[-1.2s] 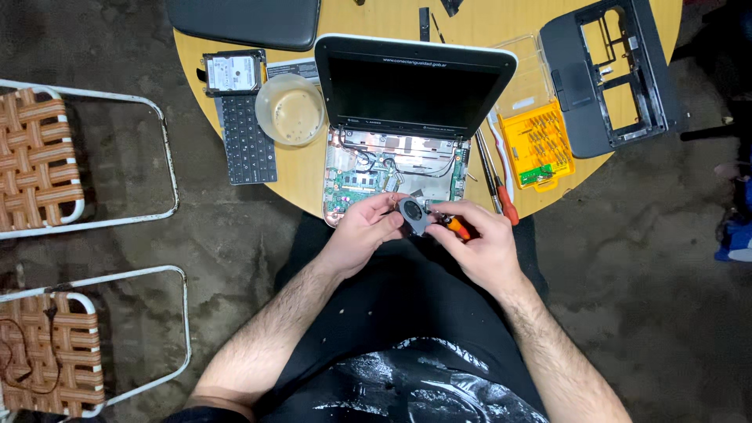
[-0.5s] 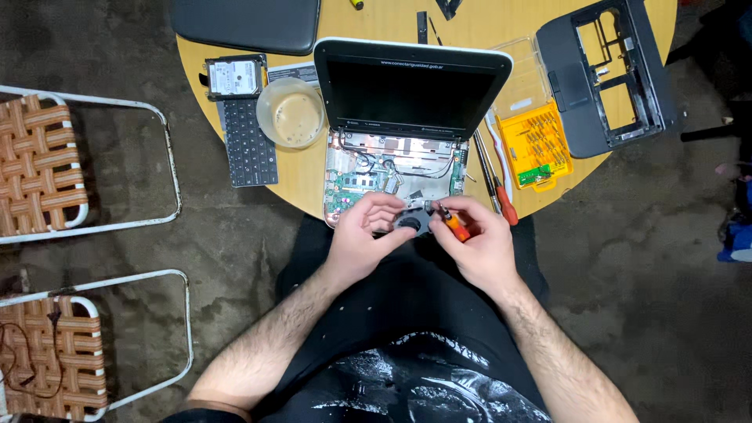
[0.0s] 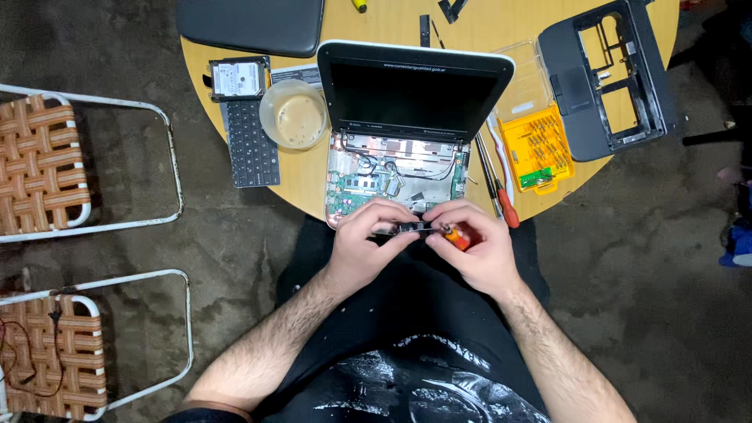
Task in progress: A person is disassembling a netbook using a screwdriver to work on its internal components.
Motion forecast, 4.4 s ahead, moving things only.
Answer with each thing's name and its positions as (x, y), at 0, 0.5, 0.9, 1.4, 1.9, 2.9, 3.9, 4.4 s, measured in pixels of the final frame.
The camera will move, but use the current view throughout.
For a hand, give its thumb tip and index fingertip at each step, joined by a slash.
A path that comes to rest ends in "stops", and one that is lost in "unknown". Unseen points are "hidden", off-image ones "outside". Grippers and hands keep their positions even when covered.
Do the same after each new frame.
small black cooling fan: (414, 228) (419, 243) (417, 242) (414, 226) (414, 228) (402, 231) (364, 231) (371, 230)
silver fan cover plate: (416, 234) (422, 244) (418, 242) (416, 221) (431, 212) (427, 205) (400, 200) (400, 200)
short orange-red screwdriver: (455, 237) (453, 233) (454, 241) (456, 237) (460, 217) (464, 227) (435, 202) (435, 202)
left hand: (418, 231)/(412, 218) (416, 262)/(422, 225) (413, 258)/(418, 222) (406, 236)/(412, 202) (408, 235)/(408, 206) (399, 226)/(389, 219) (372, 233)/(358, 218) (363, 221)/(379, 211)
right hand: (423, 238)/(431, 227) (433, 233)/(434, 233) (432, 231)/(431, 230) (440, 216)/(432, 214) (442, 217)/(439, 199) (444, 214)/(445, 205) (465, 198)/(462, 197) (460, 222)/(454, 215)

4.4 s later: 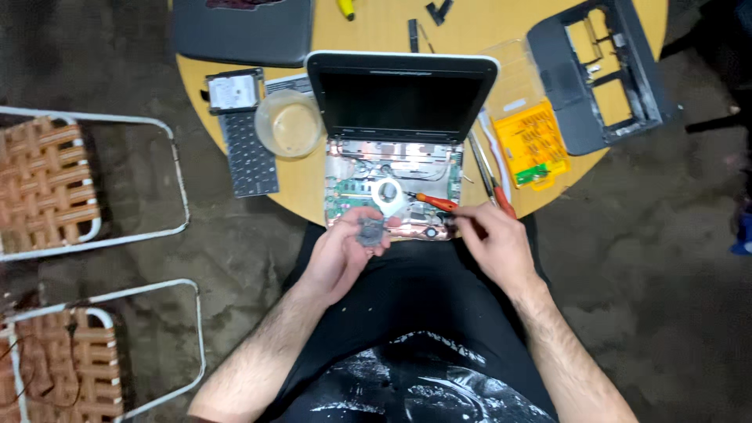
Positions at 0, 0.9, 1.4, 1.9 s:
left hand: (363, 223)/(379, 213) (370, 230)/(390, 210) (370, 229)/(388, 209) (368, 230)/(398, 214)
right hand: (459, 220)/(453, 214) (397, 253)/(394, 232) (398, 257)/(421, 271) (481, 191)/(493, 188)

